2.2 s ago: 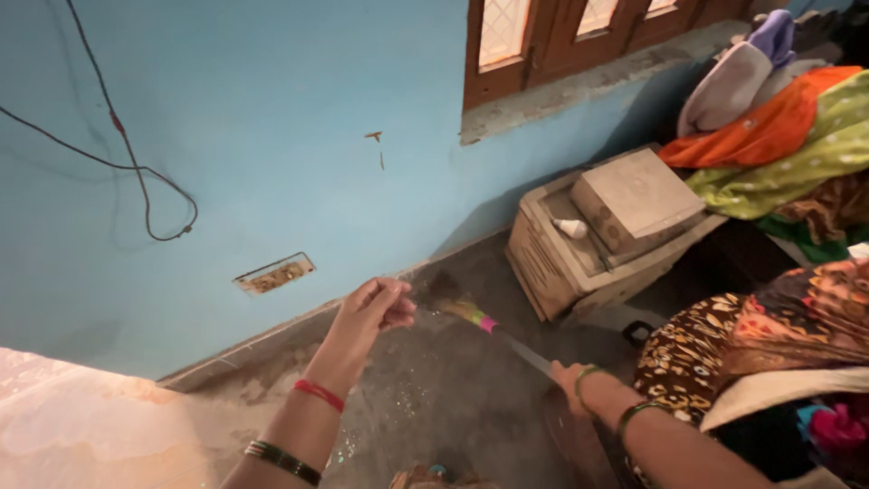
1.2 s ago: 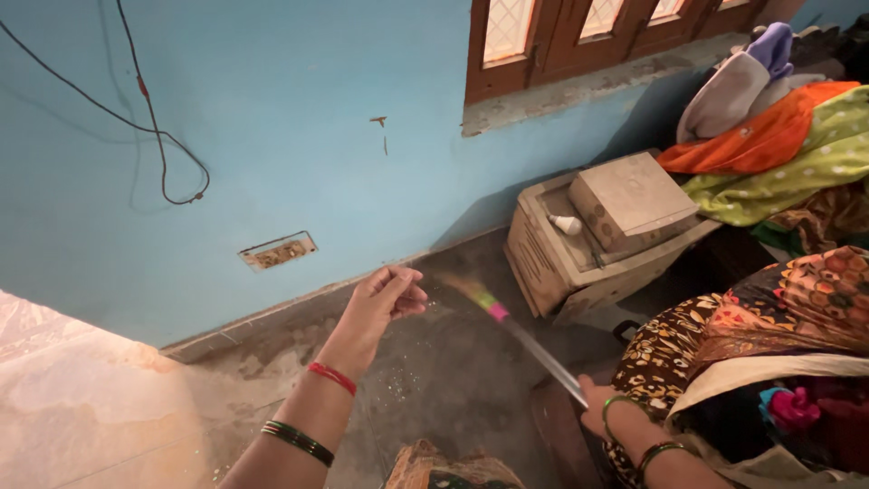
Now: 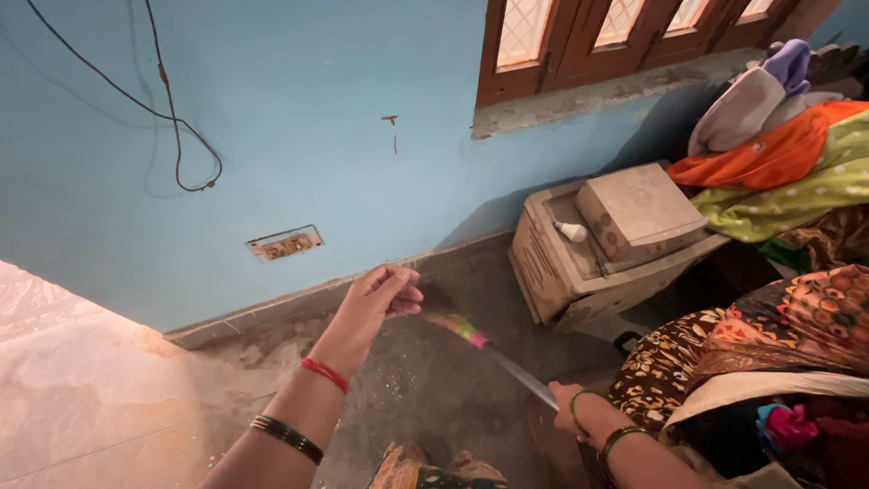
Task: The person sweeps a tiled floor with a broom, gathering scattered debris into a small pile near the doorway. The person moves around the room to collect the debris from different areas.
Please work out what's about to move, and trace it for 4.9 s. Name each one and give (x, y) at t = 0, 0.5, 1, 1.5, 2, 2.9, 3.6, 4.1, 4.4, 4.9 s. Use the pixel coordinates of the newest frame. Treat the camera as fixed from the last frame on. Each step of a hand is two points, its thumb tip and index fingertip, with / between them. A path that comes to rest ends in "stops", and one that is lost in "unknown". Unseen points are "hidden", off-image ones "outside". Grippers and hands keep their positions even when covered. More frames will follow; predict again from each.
grass broom with pink handle: (498, 357) (535, 336) (471, 353) (545, 391) (537, 369) (540, 374) (508, 411) (469, 450) (494, 455) (477, 463)
left hand: (399, 273)/(414, 280) (379, 273)/(394, 281) (390, 271)/(404, 279) (424, 293)/(438, 301) (422, 313)/(437, 319) (399, 370)/(414, 371) (343, 455)/(359, 449) outside outside outside
right hand: (565, 418)/(553, 396) (557, 397)/(561, 379) (547, 418)/(536, 383) (583, 459)/(584, 441) (577, 428)/(580, 421) (552, 405)/(554, 412) (527, 442)/(529, 436) (496, 487)/(499, 477) outside outside/(519, 480)

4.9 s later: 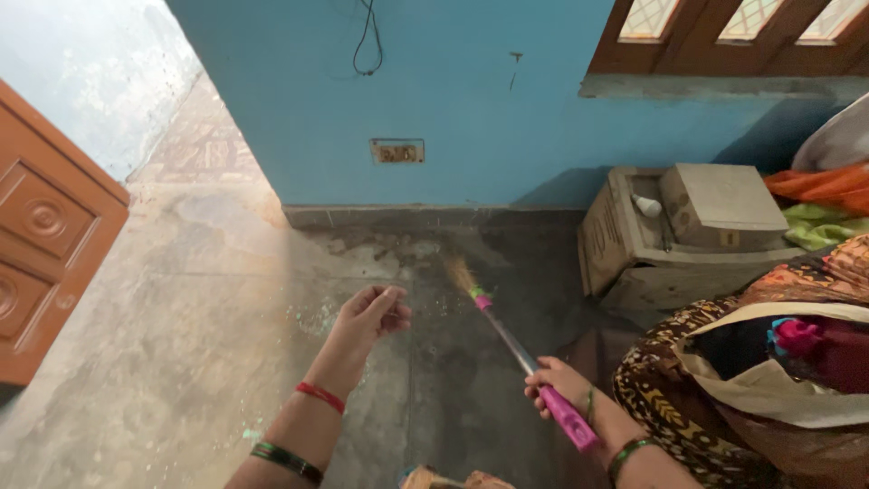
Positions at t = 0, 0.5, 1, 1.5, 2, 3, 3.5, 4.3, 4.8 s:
grass broom with pink handle: (506, 336) (536, 385) (597, 391) (585, 371) (544, 374) (433, 471) (474, 438) (467, 461) (493, 469)
left hand: (391, 290)/(402, 295) (421, 310)/(433, 314) (475, 302)/(485, 310) (487, 303)/(497, 310) (461, 310)/(471, 316) (350, 407)/(365, 401) (324, 468)/(342, 463) outside outside
right hand: (533, 381)/(538, 364) (603, 433)/(586, 404) (628, 444)/(621, 416) (629, 424)/(619, 404) (595, 412)/(584, 396) (484, 479)/(478, 474) (512, 488)/(505, 450) outside/(503, 474) outside/(536, 476)

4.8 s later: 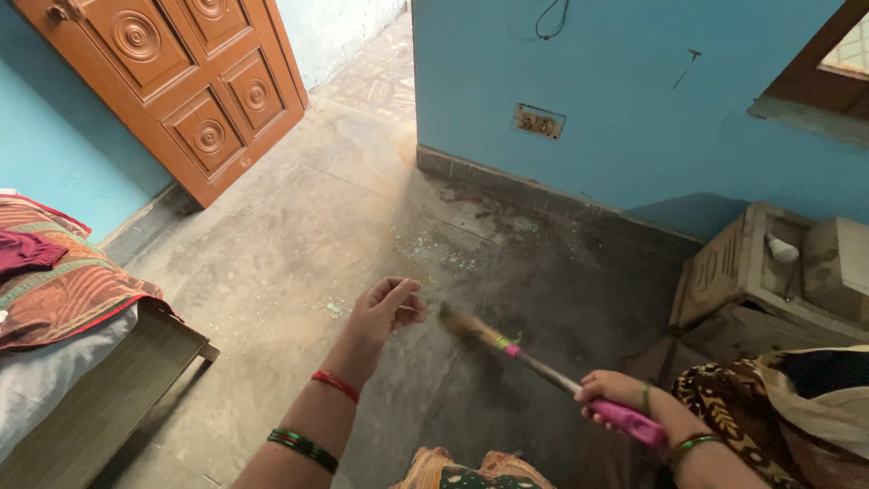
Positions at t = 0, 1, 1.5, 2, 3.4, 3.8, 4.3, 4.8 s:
grass broom with pink handle: (540, 369) (558, 345) (523, 332) (472, 361) (391, 375) (357, 362) (305, 375) outside
left hand: (408, 282)/(419, 289) (411, 276)/(423, 284) (407, 275)/(419, 282) (364, 282)/(377, 289) (236, 350)/(255, 346) (180, 393)/(206, 386) (32, 463)/(73, 448) outside
right hand: (577, 398)/(576, 393) (600, 390)/(596, 375) (549, 375)/(551, 356) (519, 388)/(517, 365) (431, 370)/(434, 371) (398, 370)/(399, 364) (331, 394)/(339, 394) (219, 471)/(223, 469)

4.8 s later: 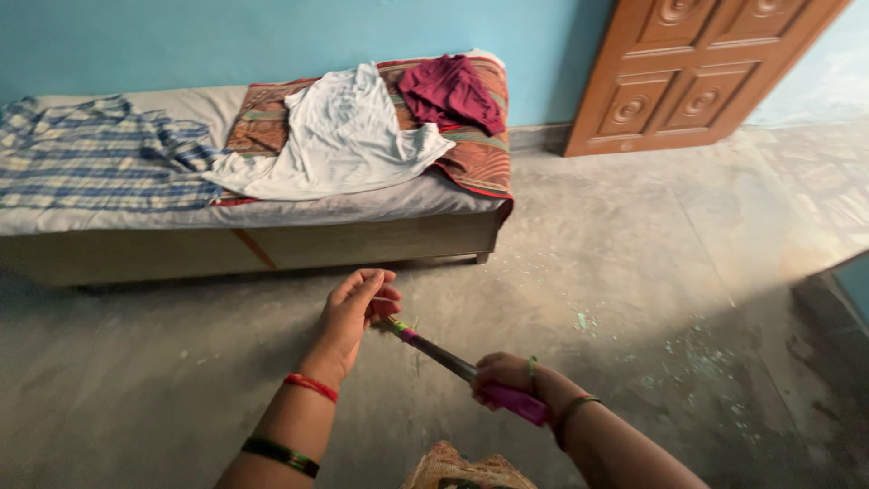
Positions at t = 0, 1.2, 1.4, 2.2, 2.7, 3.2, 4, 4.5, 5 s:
grass broom with pink handle: (440, 356) (529, 335) (556, 340) (553, 339) (575, 315) (566, 305) (546, 350) (549, 338) (578, 348)
left hand: (376, 275)/(389, 280) (443, 271)/(454, 281) (434, 275)/(445, 284) (448, 262)/(459, 270) (449, 257)/(459, 266) (450, 262)/(460, 273) (483, 260)/(494, 273) (481, 259)/(491, 271) (472, 261)/(482, 272)
right hand: (476, 384)/(474, 382) (553, 355)/(549, 362) (564, 370)/(561, 375) (582, 370)/(578, 374) (595, 353)/(597, 347) (577, 336)/(580, 337) (572, 389)/(571, 385) (550, 386)/(555, 380) (580, 378)/(574, 383)

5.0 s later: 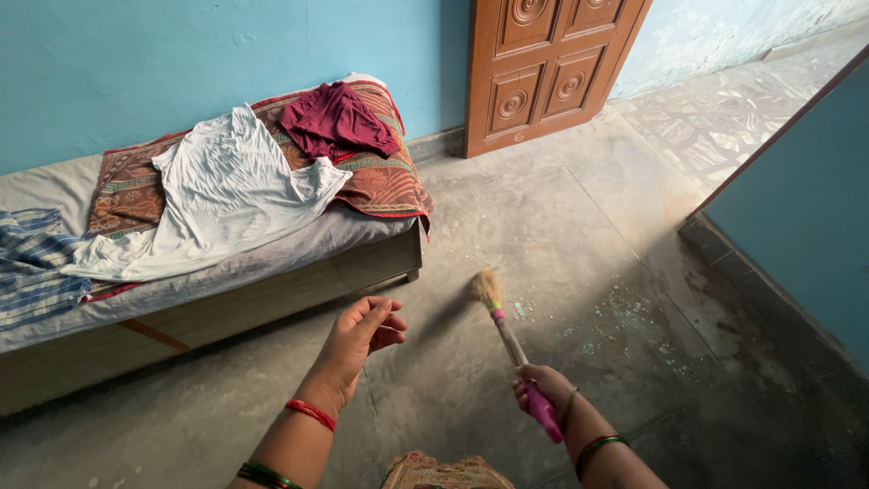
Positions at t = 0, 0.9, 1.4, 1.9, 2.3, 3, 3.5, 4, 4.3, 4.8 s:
grass broom with pink handle: (512, 345) (512, 354) (550, 372) (581, 412) (585, 413) (627, 431) (647, 422) (633, 404) (541, 387) (549, 373)
left hand: (383, 303)/(397, 309) (404, 309)/(417, 317) (441, 323)/(452, 332) (488, 338)/(498, 345) (503, 345)/(512, 352) (548, 350)/(555, 356) (578, 360)/(583, 368) (526, 315)/(535, 319) (473, 282)/(482, 290) (448, 268)/(458, 278)
right hand: (520, 374)/(517, 380) (534, 403)/(536, 383) (567, 432)/(570, 401) (626, 474)/(614, 439) outside/(627, 445) outside/(677, 467) outside/(681, 464) (658, 477)/(663, 454) (584, 462)/(582, 428) (561, 441)/(568, 434)

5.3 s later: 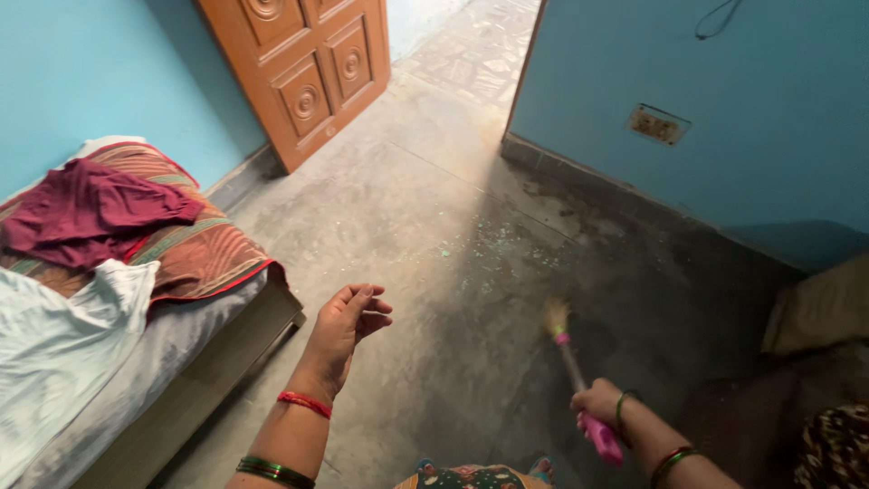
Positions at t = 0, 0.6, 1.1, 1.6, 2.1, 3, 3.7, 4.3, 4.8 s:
grass broom with pink handle: (572, 365) (563, 365) (510, 369) (484, 378) (551, 372) (536, 348) (559, 332) (612, 337) (642, 320)
left hand: (366, 289)/(380, 293) (404, 284)/(412, 289) (398, 283)/(410, 288) (397, 282)/(408, 286) (399, 282)/(409, 288) (428, 276)/(437, 283) (477, 251)/(483, 260) (550, 237)/(552, 247) (577, 227)/(578, 239)
right hand: (573, 404)/(581, 404) (586, 423)/(587, 405) (556, 435)/(548, 408) (531, 438)/(523, 418) (550, 415)/(558, 413) (541, 388)/(546, 383) (563, 370)/(566, 368) (598, 359)/(600, 362) (627, 351)/(628, 353)

